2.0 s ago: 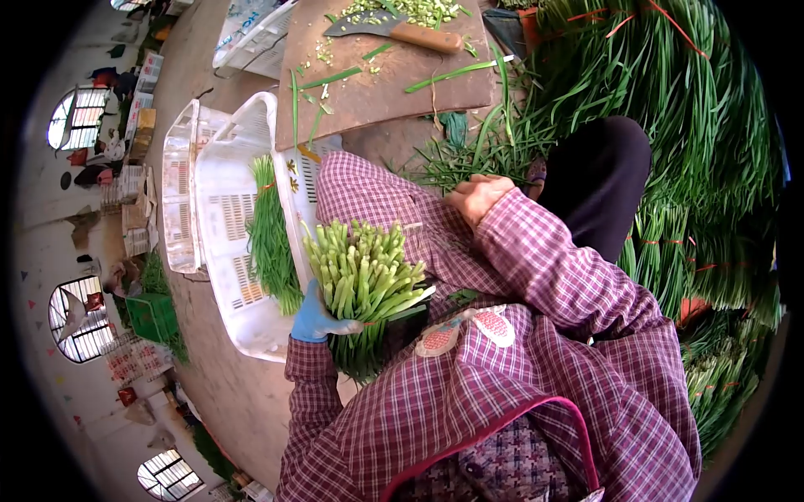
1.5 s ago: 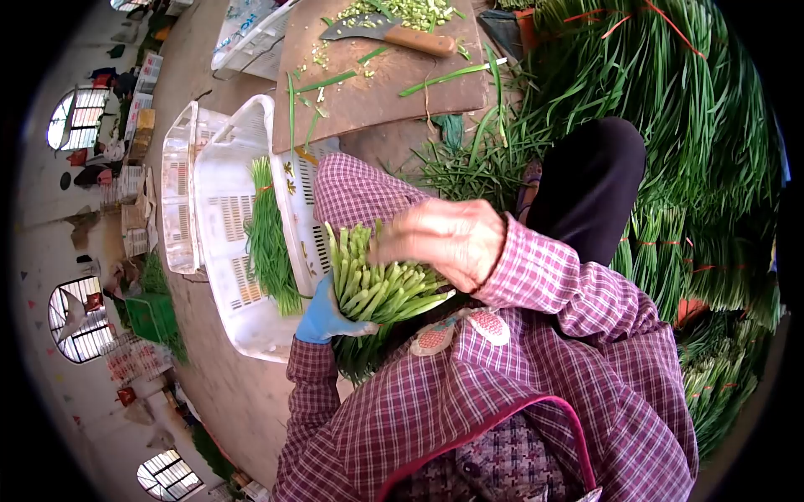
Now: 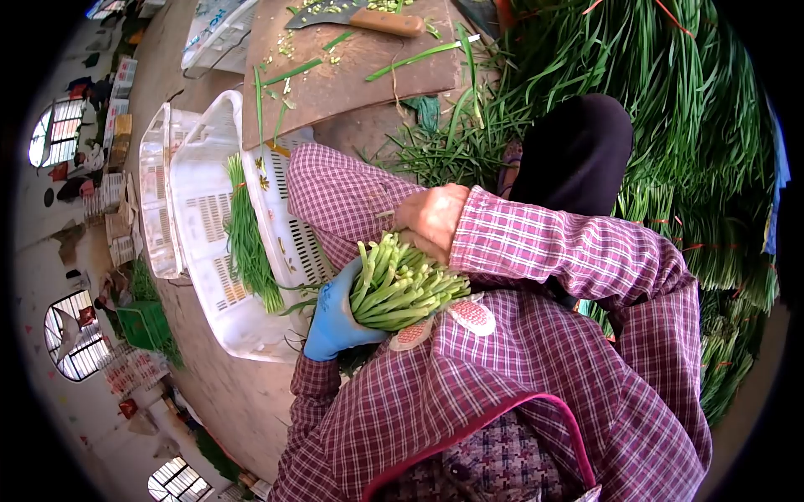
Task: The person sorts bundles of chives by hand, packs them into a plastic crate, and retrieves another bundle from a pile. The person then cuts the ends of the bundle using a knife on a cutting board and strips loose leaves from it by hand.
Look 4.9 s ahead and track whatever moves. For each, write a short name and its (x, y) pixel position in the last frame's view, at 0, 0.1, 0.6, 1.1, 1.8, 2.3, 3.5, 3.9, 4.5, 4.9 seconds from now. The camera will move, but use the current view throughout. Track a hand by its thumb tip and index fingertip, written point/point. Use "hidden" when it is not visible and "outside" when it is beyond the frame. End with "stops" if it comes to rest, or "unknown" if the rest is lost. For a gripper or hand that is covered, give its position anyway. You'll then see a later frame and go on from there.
trimmed chive bundle with red tie: (392, 295) (391, 291) (393, 292) (389, 277) (393, 275) (377, 276) (294, 240) (305, 234) (312, 233) (307, 245)
left hand: (394, 329)/(370, 257) (392, 329)/(366, 258) (394, 325)/(365, 255) (395, 313)/(357, 240) (406, 304)/(369, 236) (384, 307)/(353, 236) (272, 254)/(266, 191) (273, 238)/(287, 193) (277, 234)/(289, 191) (271, 249)/(295, 213)
right hand: (403, 240)/(404, 226) (407, 213)/(421, 205) (406, 255)/(410, 218) (415, 193)/(447, 178) (412, 245)/(414, 224) (422, 166)/(448, 166) (253, 217)/(268, 64) (297, 42)/(298, 39) (259, 96)/(286, 70) unknown

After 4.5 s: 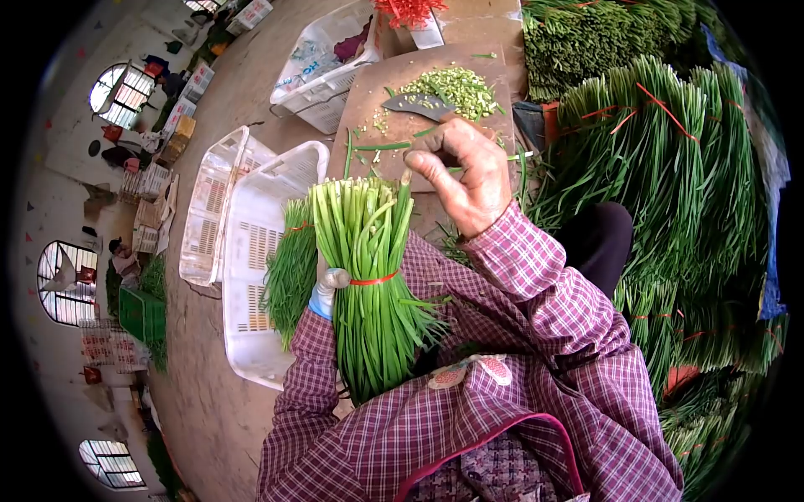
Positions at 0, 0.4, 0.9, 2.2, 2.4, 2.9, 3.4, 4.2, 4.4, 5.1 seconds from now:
trimmed chive bundle with red tie: (369, 282) (368, 288) (376, 288) (382, 291) (382, 291) (380, 290) (387, 284) (397, 305) (406, 310) (390, 300)
left hand: (341, 273)/(358, 242) (338, 281)/(364, 260) (350, 281)/(373, 257) (353, 288)/(363, 256) (361, 283)/(368, 251) (359, 282)/(366, 251) (378, 278)/(379, 258) (387, 312)/(382, 267) (396, 312)/(389, 267) (384, 294)/(382, 266)
right hand: (413, 160)/(430, 150) (662, 37)/(655, 35) (398, 218)/(427, 195) (500, 162)/(500, 145) (437, 245)/(439, 230) (416, 249)/(425, 236) (420, 248)/(438, 236) (461, 193)/(477, 203) (477, 180)/(495, 195) (434, 265)/(448, 250)

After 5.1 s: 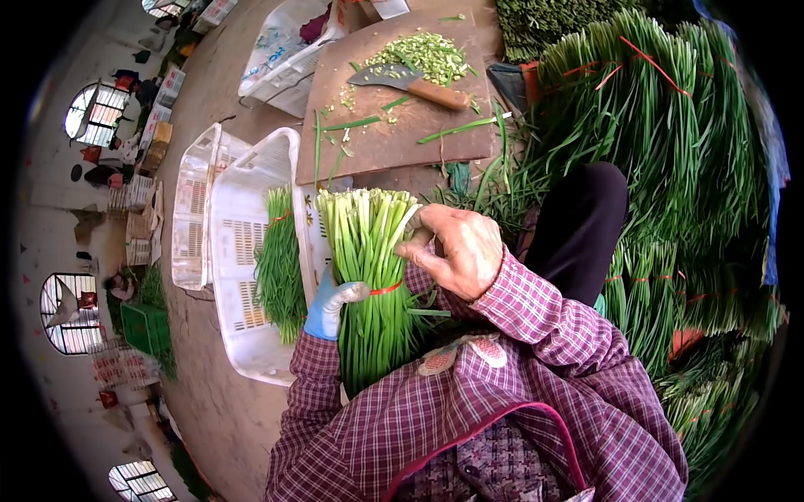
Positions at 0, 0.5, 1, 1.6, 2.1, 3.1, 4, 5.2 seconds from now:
trimmed chive bundle with red tie: (372, 286) (375, 290) (378, 288) (371, 290) (378, 292) (383, 288) (379, 288) (417, 102)
left hand: (363, 281)/(360, 250) (362, 296)/(361, 255) (370, 292)/(357, 253) (368, 298)/(357, 250) (387, 299)/(372, 244) (388, 292)/(375, 246) (392, 284)/(372, 236) (340, 263)/(332, 221)
right hand: (407, 249)/(422, 230) (414, 252)/(424, 239) (416, 243)/(428, 231) (431, 150)/(440, 164) (407, 208)/(414, 187) (417, 213)/(416, 195) (396, 219)/(393, 194) (434, 66)/(408, 72)

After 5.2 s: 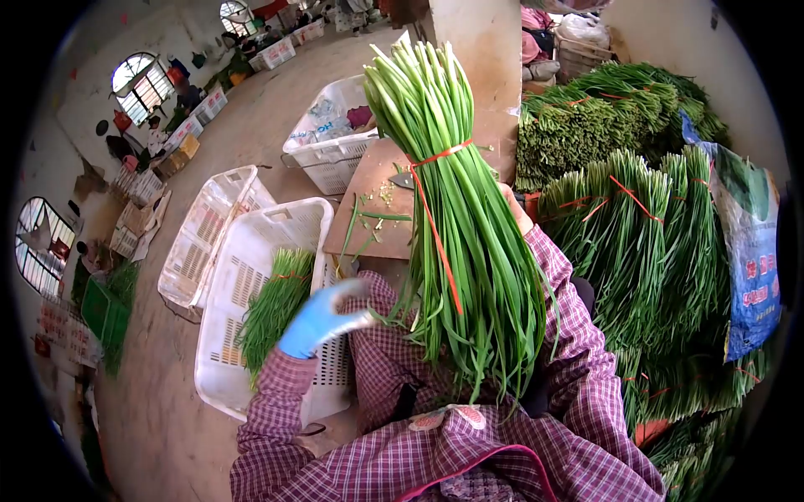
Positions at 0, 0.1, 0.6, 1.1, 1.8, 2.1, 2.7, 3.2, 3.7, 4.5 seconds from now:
trimmed chive bundle with red tie: (462, 213) (454, 218) (210, 325) (245, 232) (217, 244) (225, 257) (217, 188) (208, 242) (210, 286) (245, 302)
small tied chive bundle: (276, 304) (276, 304) (276, 304) (276, 304) hidden hidden (255, 306) (278, 323) (281, 328) (304, 308)
left hand: (373, 317)/(366, 286) (313, 255)/(300, 227) (406, 195)/(383, 158) (162, 205)/(179, 180) (177, 197)/(201, 175) (254, 206)/(258, 190) (256, 269)/(251, 271) (278, 275)/(278, 283) (282, 272)/(284, 280) (286, 275)/(285, 283)
right hand: (480, 191)/(461, 191) (479, 203)/(458, 197) (412, 244)/(437, 144) (456, 272)/(456, 254) (313, 191)/(252, 124) (246, 186)/(203, 189) (278, 125)/(245, 113) (238, 206)/(211, 199) (208, 250)/(195, 249) (265, 275)/(245, 278)

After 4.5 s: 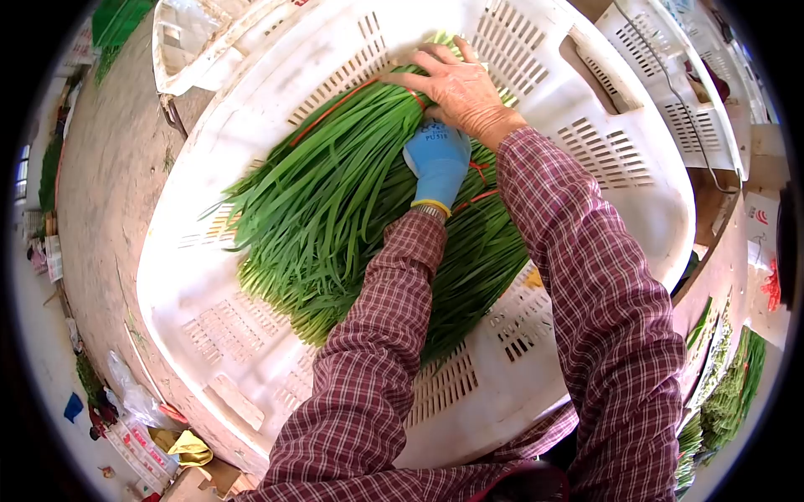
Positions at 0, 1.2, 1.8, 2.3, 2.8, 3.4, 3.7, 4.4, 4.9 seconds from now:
trimmed chive bundle with red tie: (345, 163) (365, 172) (359, 159) (358, 149) (341, 154) (353, 159) stops
small tied chive bundle: (433, 201) (428, 232) stops
left hand: (457, 130)/(439, 136) (374, 157)/(354, 114) (378, 158)/(351, 124) (470, 116)/(445, 73) (486, 109)/(465, 72) (528, 172)/(520, 130) (552, 212)/(544, 173) (353, 356)/(347, 312) (362, 270)/(357, 256)
right hand: (425, 104)/(378, 80) (394, 126)/(380, 97) (487, 68)/(481, 39) (562, 385)/(573, 331) (516, 385)/(529, 351) (519, 371)/(538, 344) (517, 374)/(540, 345) (532, 359)/(544, 342) (535, 349)/(545, 328)

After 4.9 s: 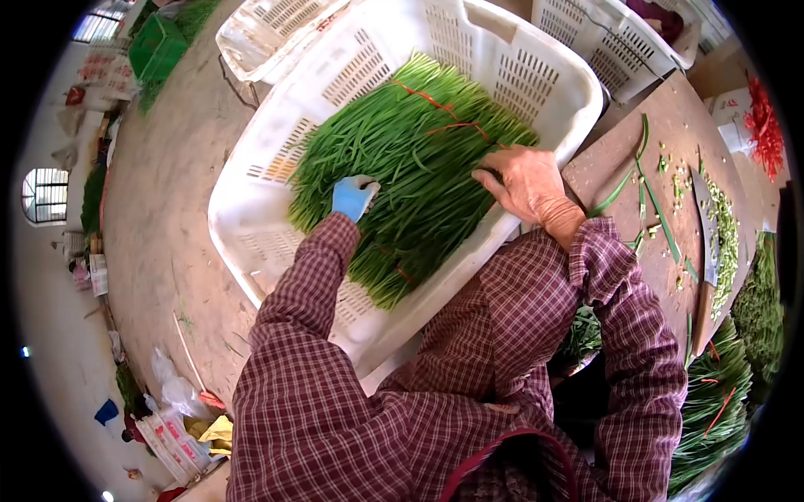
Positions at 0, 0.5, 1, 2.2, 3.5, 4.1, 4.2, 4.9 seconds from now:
large chive bundle with red tie: (708, 417) (708, 417) (708, 417) (708, 417) (708, 417) (708, 417) (708, 417) (693, 386)
left hand: (375, 186)/(374, 182) (392, 183)/(384, 176) (361, 180)/(358, 182) (390, 227)/(378, 219) (393, 221)/(389, 231) (442, 197)/(461, 184) (549, 364)/(573, 318) (615, 348)/(639, 322)
right hand: (477, 175)/(489, 170) (478, 174)/(492, 168) (478, 171)/(491, 167) (601, 310)/(596, 299) (595, 328)/(596, 318) (617, 398)/(618, 392) (638, 429)/(638, 419) (708, 396)/(710, 420)

